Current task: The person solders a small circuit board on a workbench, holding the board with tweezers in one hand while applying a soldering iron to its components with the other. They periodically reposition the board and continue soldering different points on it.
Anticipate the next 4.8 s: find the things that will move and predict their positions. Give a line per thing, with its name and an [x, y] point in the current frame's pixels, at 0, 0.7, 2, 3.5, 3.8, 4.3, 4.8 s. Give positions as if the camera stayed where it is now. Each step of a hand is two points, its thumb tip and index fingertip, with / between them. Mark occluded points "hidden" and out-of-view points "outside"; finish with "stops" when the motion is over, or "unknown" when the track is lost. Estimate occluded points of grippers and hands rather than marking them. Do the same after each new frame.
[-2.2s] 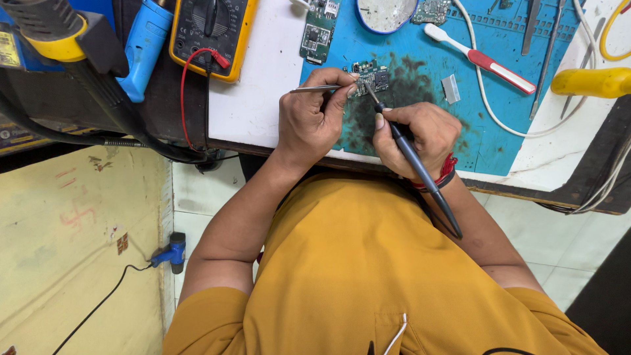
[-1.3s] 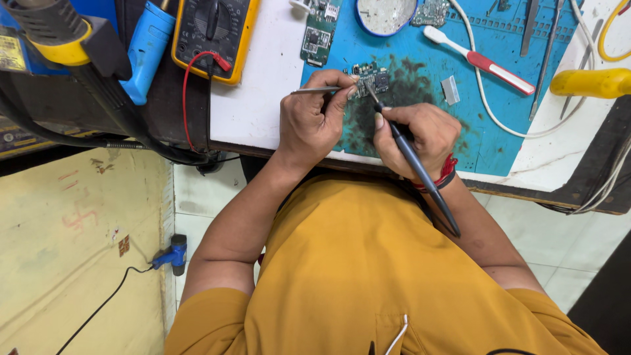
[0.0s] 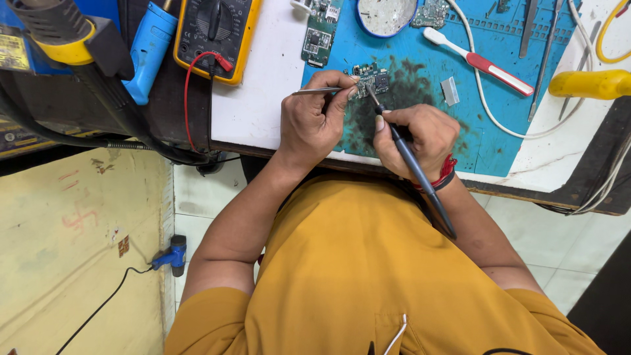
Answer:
dark soldering iron: [410, 160] [409, 159] [413, 161] [414, 161] [414, 160] [409, 147] [409, 134]
metal tweezers: [325, 91] [323, 89] [321, 89] [322, 87] [322, 87] [313, 85] [314, 83]
left hand: [352, 88]/[349, 81] [350, 86]/[348, 79] [348, 85]/[345, 79] [349, 84]/[346, 78] [350, 84]/[345, 78] [344, 82]/[338, 75] [348, 83]/[341, 79]
right hand: [382, 118]/[391, 118] [382, 118]/[390, 118] [386, 119]/[394, 120] [386, 119]/[395, 120] [387, 117]/[395, 118] [384, 113]/[387, 102] [388, 112]/[415, 86]

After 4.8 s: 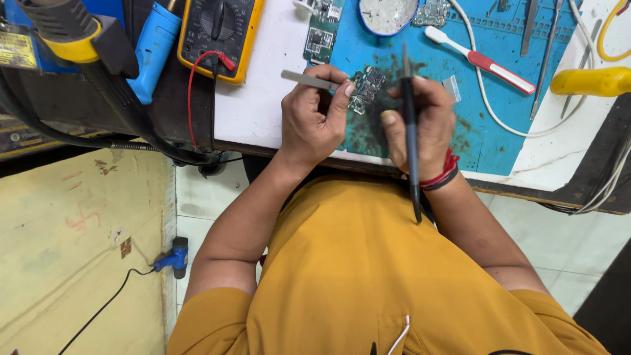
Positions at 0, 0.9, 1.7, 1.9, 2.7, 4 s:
dark soldering iron: [411, 132] [428, 154] stops
metal tweezers: [315, 83] [326, 90] stops
right hand: [390, 110]/[416, 84] [389, 118]/[395, 112] [390, 118]/[396, 113] [389, 117]/[396, 112] [389, 118]/[396, 112] [397, 117]/[402, 111]

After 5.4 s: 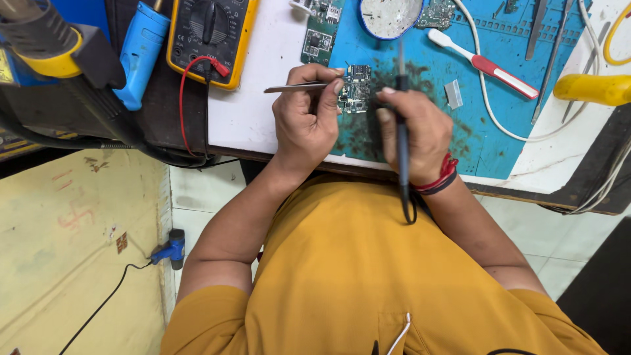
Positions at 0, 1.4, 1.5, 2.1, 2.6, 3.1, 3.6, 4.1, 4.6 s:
dark soldering iron: [403, 130] [433, 151] [433, 151] [431, 151] stops
metal tweezers: [304, 88] [321, 89] stops
left hand: [340, 83]/[333, 76] [349, 86]/[345, 80] stops
right hand: [381, 107]/[386, 91] [393, 111]/[398, 110] [393, 112]/[399, 109] [392, 112]/[396, 109] stops

